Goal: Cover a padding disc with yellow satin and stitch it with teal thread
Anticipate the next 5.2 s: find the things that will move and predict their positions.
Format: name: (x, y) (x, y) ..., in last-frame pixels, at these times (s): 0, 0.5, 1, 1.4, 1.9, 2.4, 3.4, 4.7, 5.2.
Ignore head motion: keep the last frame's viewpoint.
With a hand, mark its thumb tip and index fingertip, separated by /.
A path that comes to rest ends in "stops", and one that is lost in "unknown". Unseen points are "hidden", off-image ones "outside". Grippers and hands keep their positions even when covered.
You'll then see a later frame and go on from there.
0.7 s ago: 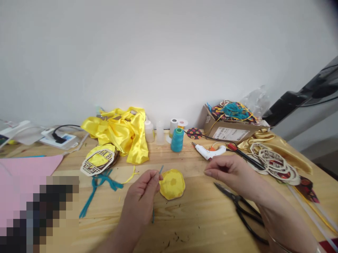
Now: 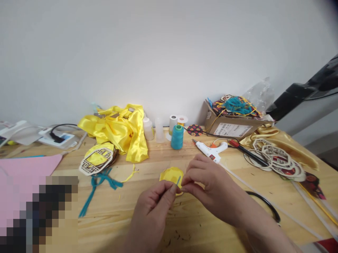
short teal cord: (178, 181) (173, 176) (179, 181) (176, 180) (178, 182) (180, 181) (179, 183) (180, 189) (172, 216)
left hand: (179, 187)/(181, 197) (173, 181)/(176, 188) (178, 186)/(182, 202) (176, 185)/(179, 192) (176, 187)/(178, 196) (179, 186)/(183, 201) (179, 187)/(180, 202) (186, 198)/(190, 214) (172, 181)/(173, 189)
right hand: (183, 184)/(185, 190) (190, 178)/(193, 186) (181, 180)/(182, 188) (201, 167)/(198, 175) (183, 180)/(184, 186) (181, 182)/(180, 189) (178, 190)/(174, 182) (181, 229)/(178, 247) unknown

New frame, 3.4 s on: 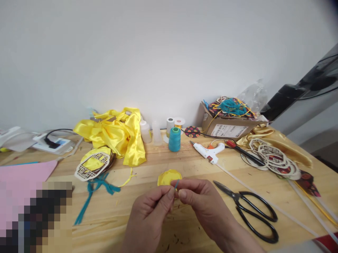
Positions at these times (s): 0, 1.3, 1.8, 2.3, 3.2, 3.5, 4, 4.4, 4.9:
short teal cord: (176, 186) (177, 192) (169, 220) (163, 218) (169, 211) (168, 215) (167, 219) (166, 215) (164, 211)
left hand: (176, 190)/(178, 206) (183, 201)/(188, 217) (170, 184)/(171, 192) (168, 179)/(164, 190) (168, 179)/(176, 185) (170, 182)/(176, 191) (174, 182)/(173, 199) (171, 184)/(169, 199) (165, 180)/(165, 189)
right hand: (175, 194)/(172, 185) (178, 233)/(175, 252) unknown

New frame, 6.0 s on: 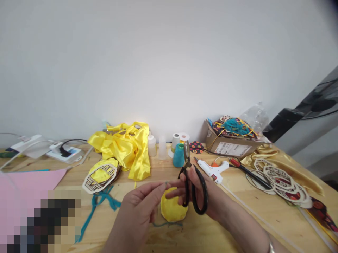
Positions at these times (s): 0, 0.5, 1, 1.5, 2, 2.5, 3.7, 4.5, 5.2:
short teal cord: (165, 224) (158, 224) (168, 233) (166, 235) (166, 233) hidden (177, 227) (154, 202) (148, 199)
large black scissors: (190, 176) (234, 109) (227, 228) (197, 234) (202, 232) (245, 228) (244, 226) stops
left hand: (169, 185)/(172, 187) (166, 182)/(170, 186) (173, 198)/(175, 205) (175, 209)/(180, 208) (173, 205)/(177, 205) (154, 185)/(158, 186) (176, 209)/(182, 202) (158, 208)/(160, 214) (152, 205)/(152, 210)
right hand: (190, 165)/(184, 181) (244, 94)/(222, 114) (221, 250)/(218, 235) outside outside (257, 241)/(253, 239) (184, 212)/(186, 222) (175, 198)/(175, 200) (169, 201)/(169, 205)

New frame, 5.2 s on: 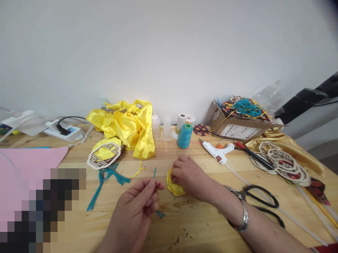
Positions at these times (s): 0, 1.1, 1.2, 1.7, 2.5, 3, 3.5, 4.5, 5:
short teal cord: (155, 174) (168, 172) (174, 173) (180, 174) (181, 175) (183, 176) (183, 176) (198, 176) (195, 183)
left hand: (160, 180)/(160, 184) (173, 177)/(178, 184) (177, 177)/(183, 184) (183, 180)/(187, 181) (185, 181)/(187, 177) (187, 183)/(188, 179) (185, 180)/(187, 180) (175, 183)/(182, 178) (196, 196)/(210, 225)

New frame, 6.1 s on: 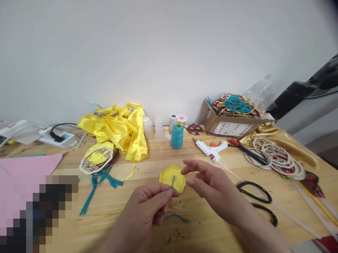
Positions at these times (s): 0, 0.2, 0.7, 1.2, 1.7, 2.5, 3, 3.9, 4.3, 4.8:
short teal cord: (170, 215) (171, 218) (170, 224) (163, 223) (165, 222) (171, 218) (164, 219) (174, 204) (180, 210) (163, 221)
large black scissors: (247, 195) (247, 195) (247, 195) (240, 196) (218, 213) (196, 211) (198, 239) (244, 205) stops
left hand: (176, 188)/(178, 201) (179, 195)/(181, 211) (175, 189)/(179, 196) (169, 185)/(171, 192) (169, 186)/(173, 195) (177, 194)/(183, 199) (165, 180)/(168, 184) (158, 180)/(179, 181) (178, 197)/(184, 196) (168, 189)/(168, 200)
right hand: (186, 183)/(179, 169) (173, 193)/(169, 187) (181, 175)/(181, 181) (248, 201)/(240, 190) (224, 230)/(217, 220) (195, 231)/(201, 235) outside (174, 203)/(172, 193) (182, 193)/(185, 204) (198, 174)/(197, 179)

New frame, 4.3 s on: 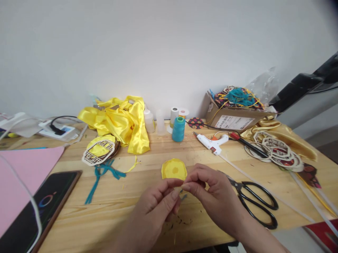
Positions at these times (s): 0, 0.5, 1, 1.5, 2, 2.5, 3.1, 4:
short teal cord: (182, 198) (166, 208) (165, 205) (165, 200) (172, 187) (164, 177) (165, 177) (168, 176)
large black scissors: (245, 193) (245, 193) (245, 193) (245, 193) (245, 193) (239, 184) (234, 179) (250, 166)
left hand: (180, 187)/(185, 186) (170, 179)/(170, 190) (166, 175)/(165, 182) (171, 166)/(176, 168) (181, 143)/(185, 153) (172, 141)/(172, 149) (168, 141)/(165, 145) (171, 146)/(172, 152)
right hand: (184, 183)/(187, 192) (199, 165)/(198, 170) (197, 185)/(194, 190) (200, 159)/(201, 167) (186, 153)/(190, 161) (214, 159)/(210, 163) (245, 183)/(234, 183) (179, 153)/(181, 154)

